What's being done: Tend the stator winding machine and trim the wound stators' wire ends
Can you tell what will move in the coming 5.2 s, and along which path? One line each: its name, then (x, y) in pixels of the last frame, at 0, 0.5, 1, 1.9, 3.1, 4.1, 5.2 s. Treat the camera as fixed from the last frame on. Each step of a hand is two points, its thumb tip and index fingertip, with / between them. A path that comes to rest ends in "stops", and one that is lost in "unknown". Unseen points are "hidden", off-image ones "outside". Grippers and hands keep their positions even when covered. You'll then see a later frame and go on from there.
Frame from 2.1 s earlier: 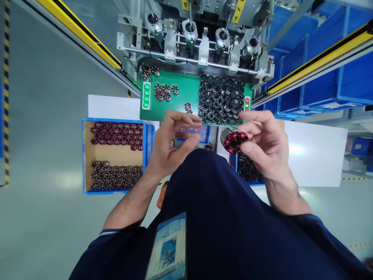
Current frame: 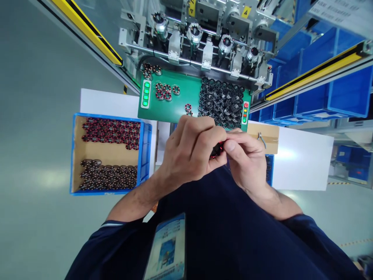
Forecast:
red-wound stator: (217, 149) (221, 139) (222, 156) (220, 156) (198, 162) (171, 120) (184, 109)
copper-wound stator: (176, 90) (176, 90) (176, 90) (176, 90) (176, 90) (176, 90) (215, 124)
left hand: (229, 145)/(227, 139) (218, 136)/(216, 136) (231, 167)/(235, 153) (219, 161)/(229, 171) (186, 168)/(198, 179) (174, 121)/(173, 122) (211, 129)/(208, 111)
right hand: (223, 145)/(219, 139) (227, 150)/(233, 145) (255, 144)/(250, 140) (232, 166)/(230, 168) (191, 181)/(206, 177) (215, 163)/(218, 158) (235, 140)/(231, 133)

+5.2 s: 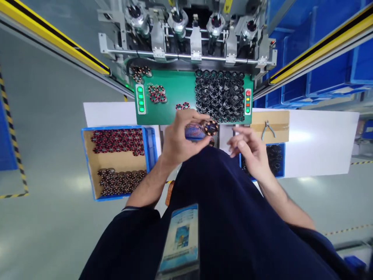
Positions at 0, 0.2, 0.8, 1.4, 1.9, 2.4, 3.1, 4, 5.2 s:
copper-wound stator: (211, 128) (218, 153) (222, 171) (235, 172) (236, 182) (239, 173) (227, 175) (211, 181) (218, 170)
left hand: (208, 131)/(201, 115) (222, 155)/(222, 139) (206, 177)/(213, 185) (225, 164)/(221, 160) (222, 170)/(221, 166) (216, 153)/(214, 158) (235, 176)/(240, 160) (239, 178)/(224, 157) (226, 170)/(216, 154)
right hand: (235, 144)/(231, 133) (223, 157)/(218, 127) (226, 167)/(220, 148) (232, 173)/(234, 140) (231, 191)/(237, 146) (236, 182)/(238, 142) (224, 183)/(225, 142) (232, 187)/(238, 169) (226, 168)/(232, 168)

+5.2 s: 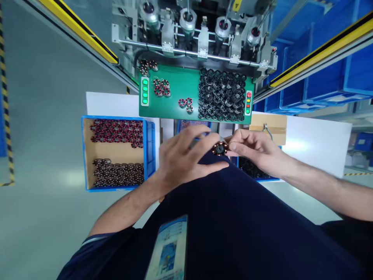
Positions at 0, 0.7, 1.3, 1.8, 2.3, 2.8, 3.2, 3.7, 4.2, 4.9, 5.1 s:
copper-wound stator: (219, 148) (225, 154) (214, 149) (195, 151) (170, 122) (183, 110) stops
red-wound stator: (166, 92) (166, 92) (166, 92) (166, 92) (166, 92) (166, 92) (167, 91) (216, 127) (235, 138) (240, 131) (234, 140)
left hand: (226, 154)/(217, 135) (222, 156)/(233, 161) (209, 154)/(219, 160) (192, 152)/(201, 160) (176, 125)/(175, 126) (175, 103)/(170, 99) (174, 93)/(169, 95) (219, 137)/(228, 110) (216, 149)/(226, 155) (202, 150)/(210, 155) (205, 144)/(208, 147)
right hand: (227, 148)/(231, 153) (227, 162)/(229, 165) (219, 164)/(229, 164) (210, 162)/(218, 162) (223, 156)/(226, 147) (225, 164)/(227, 159) (227, 159)/(226, 158) (234, 126)/(229, 108) (237, 145)/(230, 128) (239, 145)/(235, 113) (236, 153)/(233, 121)

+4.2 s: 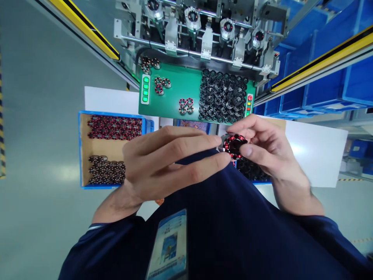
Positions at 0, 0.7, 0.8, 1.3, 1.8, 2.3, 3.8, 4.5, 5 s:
red-wound stator: (234, 145) (240, 138) (235, 147) (221, 142) (221, 149) (224, 143) (209, 148) (207, 146) (213, 142)
left hand: (215, 156)/(225, 164) (201, 154)/(209, 160) (204, 148)/(207, 151) (205, 147)/(203, 149) (215, 146)/(212, 147) (233, 175)/(224, 128) (246, 157)/(232, 132) (215, 143)/(218, 134) (211, 146)/(216, 139)
right hand: (237, 153)/(230, 134) (239, 154)/(235, 120) (235, 162)/(233, 128) (215, 159)/(218, 129) (217, 164)/(215, 135) (226, 159)/(231, 108) (225, 151)/(221, 138) (213, 148)/(215, 144) (216, 144)/(221, 146)

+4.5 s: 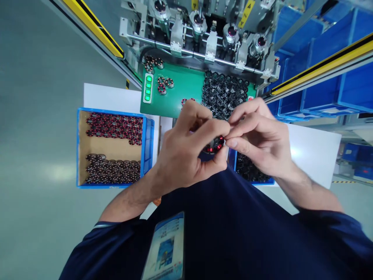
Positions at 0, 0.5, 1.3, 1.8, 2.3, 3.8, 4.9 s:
red-wound stator: (213, 144) (218, 141) (215, 141) (215, 150) (195, 148) (176, 102) (176, 102)
red-wound stator: (161, 89) (161, 89) (161, 89) (161, 89) (161, 89) (161, 88) (220, 122)
left hand: (226, 140)/(228, 131) (218, 144)/(225, 136) (220, 153)/(233, 139) (215, 156)/(229, 151) (183, 160)/(195, 168) (166, 99)/(161, 92) (212, 150)/(207, 131)
right hand: (224, 145)/(226, 140) (226, 141)/(228, 143) (234, 164)/(263, 158) (218, 170)/(235, 166) (185, 169)/(207, 166) (212, 159)/(214, 159) (223, 133)/(217, 116)

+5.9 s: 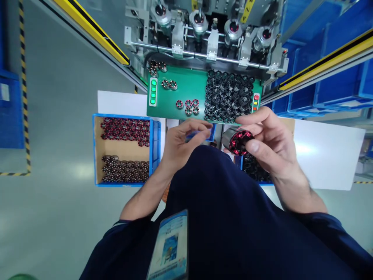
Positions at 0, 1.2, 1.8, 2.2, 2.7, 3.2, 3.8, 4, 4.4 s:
red-wound stator: (238, 141) (216, 154) (211, 144) (207, 149) (206, 145) (210, 149) (217, 156) (217, 162) (204, 158)
left hand: (211, 131)/(210, 135) (226, 149)/(226, 143) (232, 145)/(220, 134) (229, 149)/(218, 136) (219, 147)/(224, 142) (220, 159)/(209, 135) (219, 163)/(228, 167) (217, 172)/(227, 183) (214, 159)/(218, 150)
right hand: (240, 145)/(234, 123) (246, 136)/(246, 135) (226, 157)/(232, 148) (218, 156)/(212, 133) (221, 151)/(219, 144) unknown

